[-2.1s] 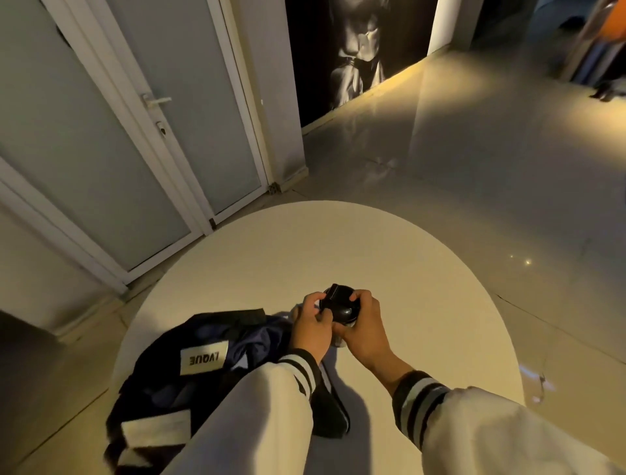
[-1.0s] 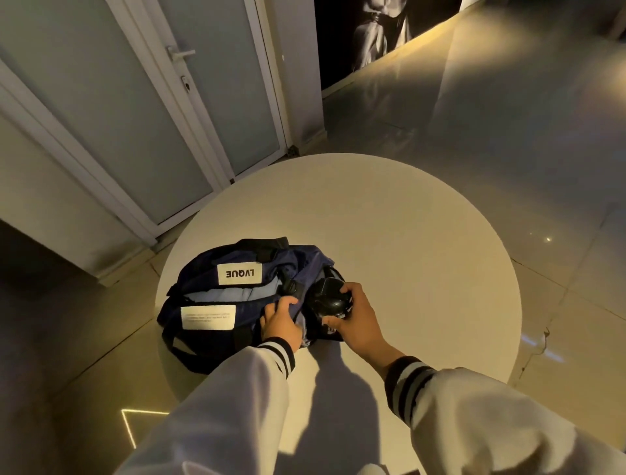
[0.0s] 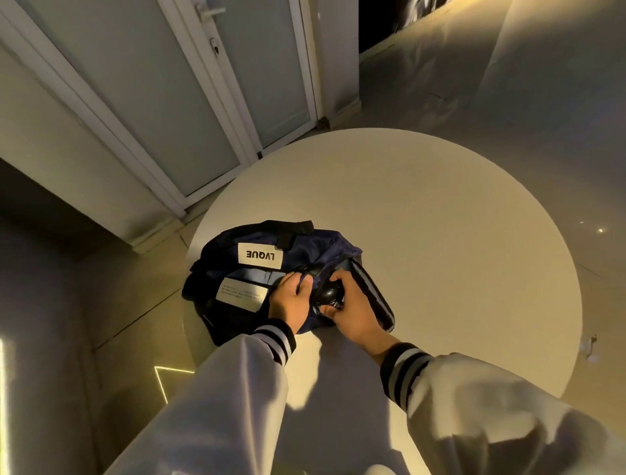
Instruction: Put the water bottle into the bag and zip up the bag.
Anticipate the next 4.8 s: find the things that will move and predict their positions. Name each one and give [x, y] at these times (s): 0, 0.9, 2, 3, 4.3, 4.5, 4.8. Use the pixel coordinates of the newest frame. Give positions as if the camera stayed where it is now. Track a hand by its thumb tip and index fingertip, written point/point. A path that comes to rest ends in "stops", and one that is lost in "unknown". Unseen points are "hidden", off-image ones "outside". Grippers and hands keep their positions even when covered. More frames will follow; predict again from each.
navy duffel bag with white labels: [269, 281] [268, 279] [263, 269] [267, 271] [267, 278] [267, 276] [266, 271]
left hand: [305, 276]/[309, 287] [322, 290]/[311, 268] [328, 254]/[314, 237] [325, 275]/[310, 261] [331, 279]/[339, 260] [331, 275]/[338, 256] [335, 263]/[341, 244]
right hand: [323, 310]/[327, 282] [332, 303]/[330, 279] [341, 277]/[336, 268] [339, 276]/[331, 281] [357, 295]/[360, 276] [352, 278]/[346, 268] [349, 260]/[343, 254]

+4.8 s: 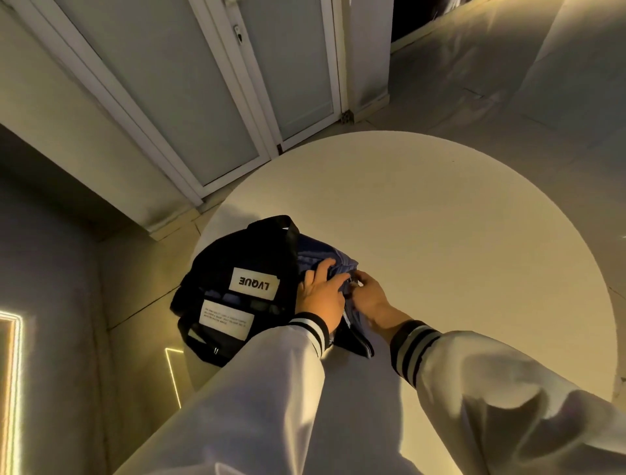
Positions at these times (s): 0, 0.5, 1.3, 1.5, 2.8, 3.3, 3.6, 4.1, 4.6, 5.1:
navy duffel bag with white labels: [262, 292] [263, 293] [257, 300] [257, 302] [257, 302] [259, 299] [255, 304] [253, 305] stops
left hand: [336, 289]/[345, 268] [334, 291]/[340, 270] [324, 322]/[336, 300] [318, 323]/[333, 293] [344, 301]/[343, 319] [337, 310]/[339, 320] [333, 333]/[329, 352] [321, 332]/[319, 344] [317, 322]/[318, 331] [317, 332]/[310, 352]
right hand: [352, 285]/[347, 276] [351, 283]/[347, 288] [358, 300]/[353, 304] [348, 303]/[345, 307] [353, 320]/[340, 315] [337, 296]/[340, 311] [356, 265]/[349, 270] [329, 304]/[332, 318] [323, 299]/[330, 314] [325, 301]/[330, 327]

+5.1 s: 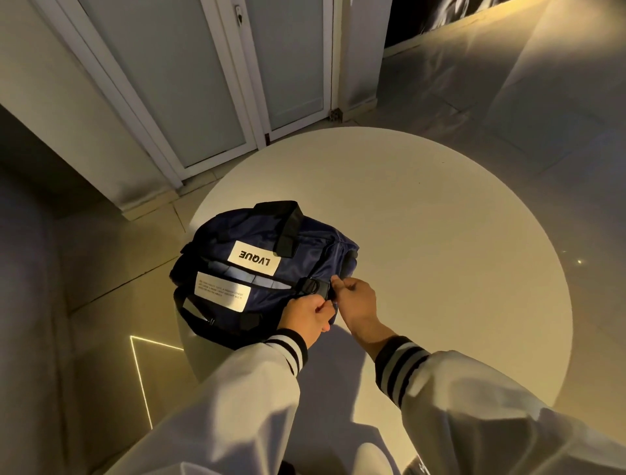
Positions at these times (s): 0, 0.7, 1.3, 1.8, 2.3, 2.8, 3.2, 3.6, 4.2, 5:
navy duffel bag with white labels: [262, 274] [267, 275] [272, 272] [272, 271] [272, 273] [278, 275] [279, 275] [279, 275] [305, 292] [384, 295]
left hand: [329, 303]/[322, 321] [320, 293]/[316, 304] [343, 282]/[333, 282] [338, 297]/[327, 273] [324, 299]/[317, 301] [331, 295]/[325, 295] [331, 295]/[325, 296] [339, 302]/[331, 303] [309, 322]/[308, 290] [372, 320]/[388, 301]
right hand: [336, 276]/[339, 301] [336, 298]/[330, 305] [336, 300]/[332, 319] [335, 320]/[332, 337] [339, 334]/[335, 342] [358, 324]/[356, 331] [350, 330]/[344, 335] [352, 313]/[348, 316] [349, 314]/[366, 305] [411, 314]/[409, 309]

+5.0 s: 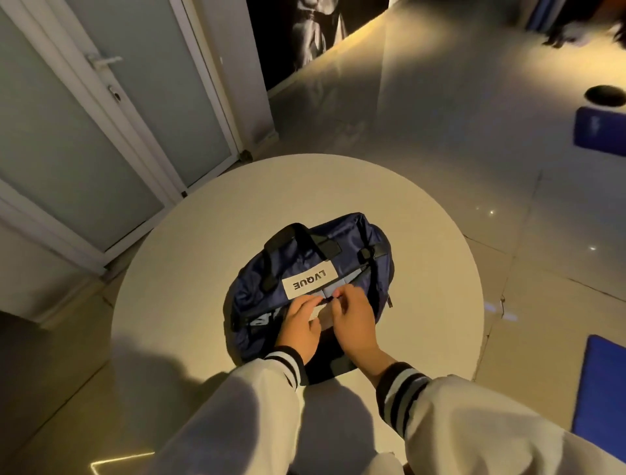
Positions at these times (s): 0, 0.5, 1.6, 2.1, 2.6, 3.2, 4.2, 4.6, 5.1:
left hand: [310, 320]/[318, 298] [282, 343]/[283, 334] [238, 341]/[241, 332] [241, 345]/[240, 333] [246, 334]/[241, 310] [226, 336]/[232, 320] [292, 304]/[299, 296] [336, 284]/[339, 268] [326, 288]/[328, 282]
right hand: [337, 300]/[333, 297] [290, 328]/[279, 322] [250, 334]/[246, 330] [244, 327]/[241, 327] [241, 316]/[240, 316] [272, 312]/[265, 315] [330, 290]/[322, 293] [361, 269]/[357, 274] [388, 251]/[385, 253]

